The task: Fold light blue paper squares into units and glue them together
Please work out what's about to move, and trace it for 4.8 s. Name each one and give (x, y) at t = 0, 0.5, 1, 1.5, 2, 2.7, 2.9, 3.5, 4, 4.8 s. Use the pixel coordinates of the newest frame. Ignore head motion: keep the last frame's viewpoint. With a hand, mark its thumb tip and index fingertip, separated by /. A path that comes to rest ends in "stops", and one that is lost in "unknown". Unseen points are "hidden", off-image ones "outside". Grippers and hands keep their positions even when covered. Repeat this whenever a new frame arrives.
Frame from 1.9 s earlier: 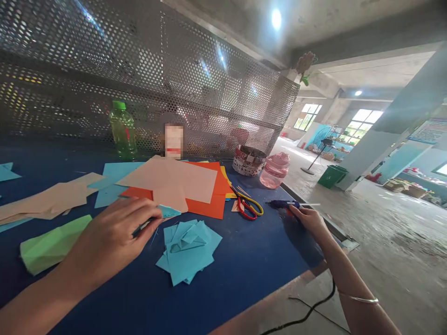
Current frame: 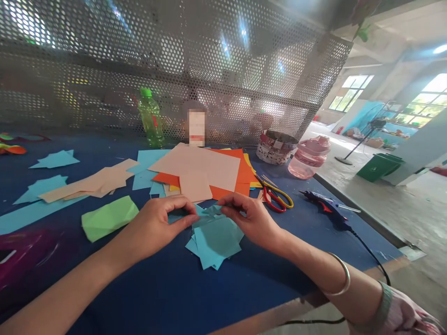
strip of joined light blue paper units: (193, 213) (195, 214) (195, 216) (196, 217) (196, 218) (197, 222) (199, 224) stops
folded light blue paper unit: (215, 211) (213, 215) (213, 216) (212, 217) (211, 219) (212, 223) (214, 225) (218, 229) stops
left hand: (201, 213)/(193, 220) (202, 216)/(194, 222) (202, 217)/(194, 223) (202, 218)/(195, 224) (199, 221)/(194, 230) (198, 225)/(195, 235) (199, 224)/(197, 236) (205, 225)/(202, 231) (204, 223)/(198, 233) (204, 226)/(197, 233)
right hand: (221, 209)/(217, 209) (219, 213)/(214, 214) (217, 216)/(215, 220) (218, 218)/(216, 225) (219, 221)/(215, 227) (213, 230)/(209, 223) (212, 232)/(212, 232) (212, 229)/(213, 232) (209, 232)/(210, 232) (209, 232)/(204, 215)

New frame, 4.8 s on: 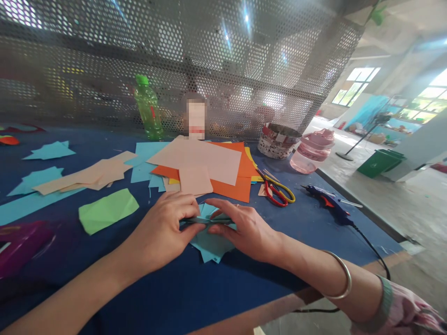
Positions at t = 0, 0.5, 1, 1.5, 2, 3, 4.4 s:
strip of joined light blue paper units: (200, 221) (200, 219) (200, 220) (203, 224) (201, 214) (204, 173) (204, 173)
folded light blue paper unit: (220, 221) (215, 220) (216, 220) (218, 226) (215, 213) (222, 175) (222, 175)
left hand: (205, 219)/(197, 226) (206, 218)/(189, 232) (204, 220)/(195, 233) (203, 223)/(198, 232) (199, 213)/(200, 213) (201, 212)/(196, 220) (201, 221)/(197, 224)
right hand: (209, 226)/(205, 208) (214, 216)/(217, 224) (208, 226)/(208, 215) (211, 230)/(213, 231) (212, 219)/(206, 218) (221, 202)/(216, 206) (218, 213)/(214, 213)

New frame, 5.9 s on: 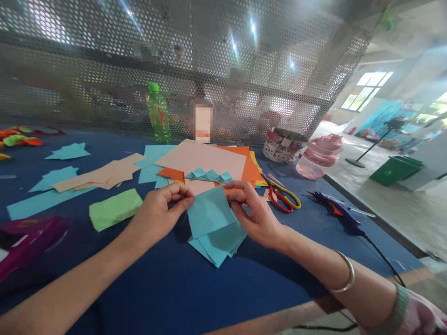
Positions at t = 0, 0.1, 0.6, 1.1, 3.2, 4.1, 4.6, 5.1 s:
left hand: (197, 198)/(193, 200) (196, 198)/(192, 199) (208, 207)/(203, 200) (212, 207)/(210, 212) (217, 222)/(208, 218) (204, 217)/(205, 214) (209, 212)/(202, 192) unknown
right hand: (234, 203)/(224, 190) (233, 210)/(219, 202) (218, 211)/(220, 215) (221, 206)/(230, 208) (212, 224)/(217, 194) (219, 214)/(223, 193) (221, 215)/(227, 195) (266, 186)/(259, 183)

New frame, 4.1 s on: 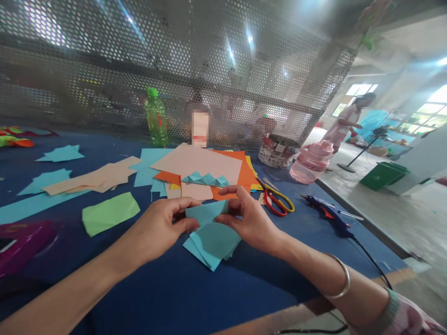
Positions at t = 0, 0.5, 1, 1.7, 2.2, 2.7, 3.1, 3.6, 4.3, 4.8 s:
red and yellow scissors: (274, 197) (274, 197) (273, 199) (256, 182) (230, 223) (227, 228) (229, 229) (229, 229) (248, 200) (261, 198)
light blue paper square: (207, 214) (206, 212) (198, 215) (185, 219) (184, 219) (184, 225) (184, 227) (184, 228) (187, 227) (191, 230)
left hand: (200, 220)/(201, 217) (205, 215)/(198, 196) unknown
right hand: (215, 218)/(219, 196) (217, 218)/(223, 198) (261, 190)/(254, 187) (253, 186)/(250, 178) (210, 237)/(222, 217) (212, 247)/(221, 235) (215, 246)/(221, 237) (214, 248)/(229, 241) (237, 199)/(249, 206) (248, 190)/(246, 185)

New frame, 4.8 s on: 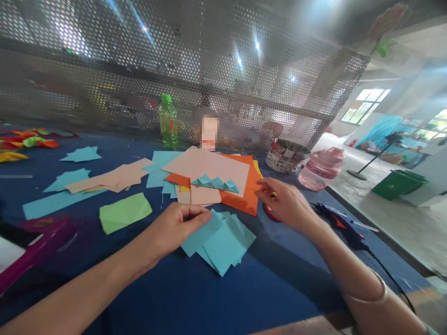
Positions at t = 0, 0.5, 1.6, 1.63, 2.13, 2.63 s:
light blue paper square: (201, 233) (211, 231) (219, 236) (219, 237) (210, 241) (214, 236)
left hand: (219, 216)/(214, 227) (224, 215)/(220, 226) (213, 234)/(216, 219) (213, 234)/(216, 219) (216, 229)/(213, 216) (208, 229)/(215, 212)
right hand: (257, 195)/(255, 189) (225, 226)/(221, 206) (223, 238)/(210, 216) (222, 241)/(207, 221) (219, 242)/(208, 231) (231, 238)/(223, 245)

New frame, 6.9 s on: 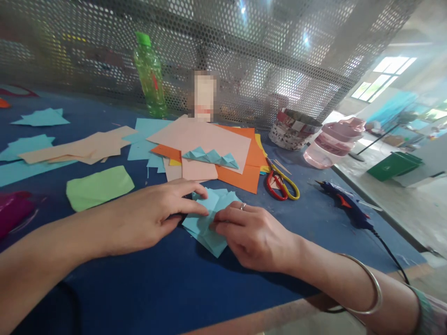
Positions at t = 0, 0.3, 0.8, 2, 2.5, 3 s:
left hand: (179, 207)/(209, 216) (191, 217)/(194, 233) (203, 215)/(202, 232) (204, 215)/(205, 229) (205, 217)/(204, 221) (201, 216)/(197, 220)
right hand: (226, 227)/(215, 235) (227, 229)/(217, 237) (220, 241)/(214, 245) (218, 245)/(211, 247) (219, 245)/(206, 246) (221, 245)/(205, 246)

